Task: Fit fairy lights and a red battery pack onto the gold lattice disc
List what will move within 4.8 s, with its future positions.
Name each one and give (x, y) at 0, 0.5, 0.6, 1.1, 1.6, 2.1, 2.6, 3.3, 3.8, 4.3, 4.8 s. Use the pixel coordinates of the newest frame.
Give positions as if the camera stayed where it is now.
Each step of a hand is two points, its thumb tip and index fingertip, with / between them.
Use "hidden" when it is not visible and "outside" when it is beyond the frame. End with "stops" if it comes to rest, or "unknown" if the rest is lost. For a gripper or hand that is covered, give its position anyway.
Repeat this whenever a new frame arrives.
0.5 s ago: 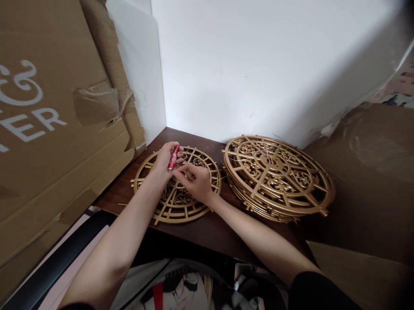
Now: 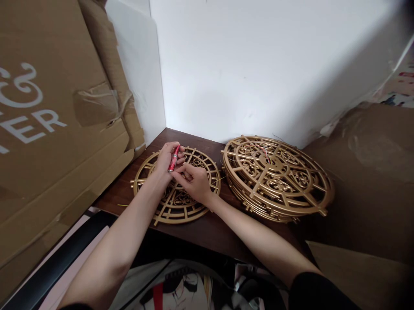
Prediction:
red battery pack: (174, 158) (173, 162) (173, 162) (170, 163) (167, 163) (160, 171) (162, 176) (160, 176) (156, 175) (149, 172) (158, 177)
thin fairy light wires: (172, 171) (174, 172) (174, 173) (171, 174) (172, 171) (189, 158) (192, 157) stops
left hand: (182, 143)/(178, 147) (176, 147)/(169, 147) (176, 147)/(170, 148) (176, 147)/(168, 149) (176, 148)/(169, 152) (174, 154)/(168, 159) (172, 160)/(168, 163) (170, 160)/(166, 164) (165, 160)/(159, 163) (156, 159)/(148, 162) (165, 160)/(162, 163)
right hand: (172, 173)/(176, 178) (173, 174)/(175, 176) (174, 174)/(175, 176) (171, 177)/(174, 178) (172, 173)/(171, 177) (193, 155)/(188, 159) (193, 155)/(190, 159) (199, 155)/(195, 155) (197, 153)/(188, 164) (203, 153)/(189, 166) (193, 157)/(190, 158)

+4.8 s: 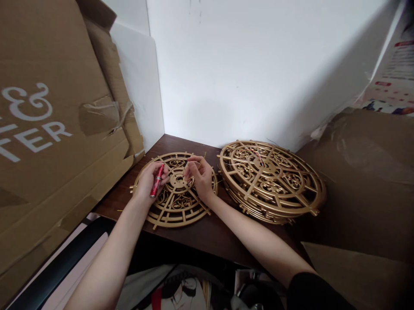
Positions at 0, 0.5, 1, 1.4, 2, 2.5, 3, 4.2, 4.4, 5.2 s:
red battery pack: (157, 182) (165, 186) (172, 178) (174, 179) (167, 190) stops
thin fairy light wires: (191, 161) (188, 163) (185, 170) (189, 167) (180, 170) (176, 173) (176, 172) (182, 173) (182, 173) (180, 170)
left hand: (164, 165)/(161, 168) (174, 168)/(167, 165) (181, 176)/(177, 174) (184, 180)/(181, 174) (174, 168)/(178, 172) (174, 168)/(178, 170) (173, 170)/(177, 168) (181, 175)/(182, 175) stops
right hand: (190, 162)/(188, 163) (189, 162)/(186, 163) (195, 160)/(185, 172) (200, 159)/(196, 157) (184, 171)/(185, 166) (178, 177)/(177, 179) (178, 177)/(179, 180) (178, 172)/(186, 176) (183, 174)/(186, 177) (180, 170)/(180, 171)

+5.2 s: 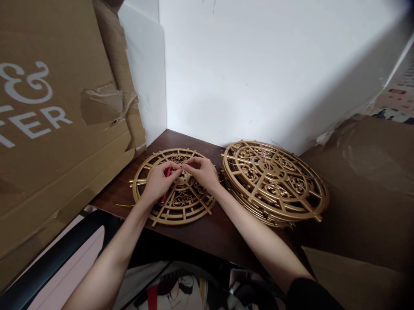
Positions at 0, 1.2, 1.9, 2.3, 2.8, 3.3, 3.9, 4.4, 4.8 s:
left hand: (181, 170)/(181, 171) (180, 169)/(182, 168) (180, 169)/(181, 170) (179, 169)/(178, 169) (179, 170)/(179, 169) (182, 170)/(182, 171) (175, 163)/(171, 159) (168, 167)/(161, 159) (172, 168)/(161, 162)

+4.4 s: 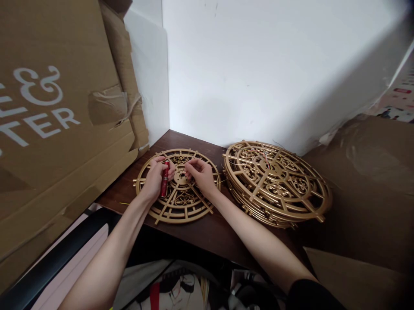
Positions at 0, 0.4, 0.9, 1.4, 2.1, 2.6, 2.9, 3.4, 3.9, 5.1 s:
red battery pack: (165, 178) (166, 178) (174, 176) (174, 176) (171, 178) stops
left hand: (171, 167)/(163, 159) (175, 167)/(163, 162) (185, 174)/(183, 166) (184, 173)/(183, 165) (183, 171)/(181, 165) stops
right hand: (185, 164)/(187, 166) (185, 164)/(186, 166) (185, 165)/(186, 167) (184, 166)/(186, 168) (186, 166)/(187, 165) (185, 168)/(186, 165) (186, 170)/(187, 167) (182, 171)/(184, 169) (184, 177)/(180, 176) (179, 173)/(179, 173)

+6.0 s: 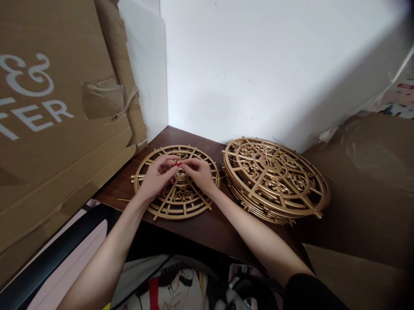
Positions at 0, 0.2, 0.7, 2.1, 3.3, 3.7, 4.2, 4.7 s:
thin fairy light wires: (181, 163) (180, 163) (181, 163) (175, 168) (175, 174) (175, 174) (172, 174) (177, 163)
left hand: (181, 168)/(181, 160) (181, 168)/(182, 161) (182, 168)/(180, 163) (173, 162)/(171, 161) (173, 158)/(172, 158) stops
right hand: (181, 165)/(179, 165) (181, 166)/(178, 165) (181, 166)/(178, 165) (176, 173)/(173, 172) (173, 180)/(177, 183) (174, 181)/(176, 183) (172, 181)/(176, 183) (179, 164)/(181, 167)

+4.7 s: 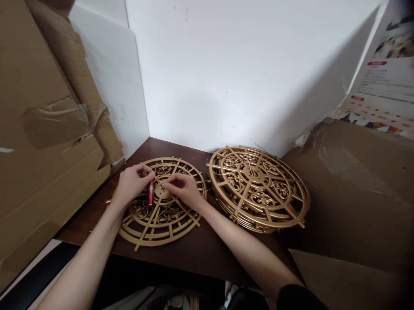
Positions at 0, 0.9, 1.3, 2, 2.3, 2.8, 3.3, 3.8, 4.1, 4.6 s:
red battery pack: (151, 191) (151, 198) (145, 194) (148, 198) (147, 199) (147, 198) (138, 184) (144, 192) (148, 200) (146, 201)
thin fairy light wires: (160, 183) (165, 180) (169, 177) (170, 182) (164, 183) (165, 184) (159, 184) (169, 168) (167, 175) (167, 179)
left hand: (155, 174)/(153, 175) (166, 177)/(164, 174) (163, 174)/(163, 173) (167, 179)/(165, 178) (164, 179)/(164, 178) (166, 178)/(164, 173) (144, 165)/(144, 161) (155, 169)/(161, 167) (163, 172)/(168, 168) (167, 179)/(165, 179)
right hand: (161, 186)/(164, 187) (165, 184)/(165, 182) (171, 178)/(171, 176) (178, 183)/(173, 186) (165, 186)/(165, 189) (164, 188)/(168, 193) (160, 185)/(158, 184) (171, 169)/(165, 172) (169, 176)/(166, 180) (169, 181)/(168, 179)

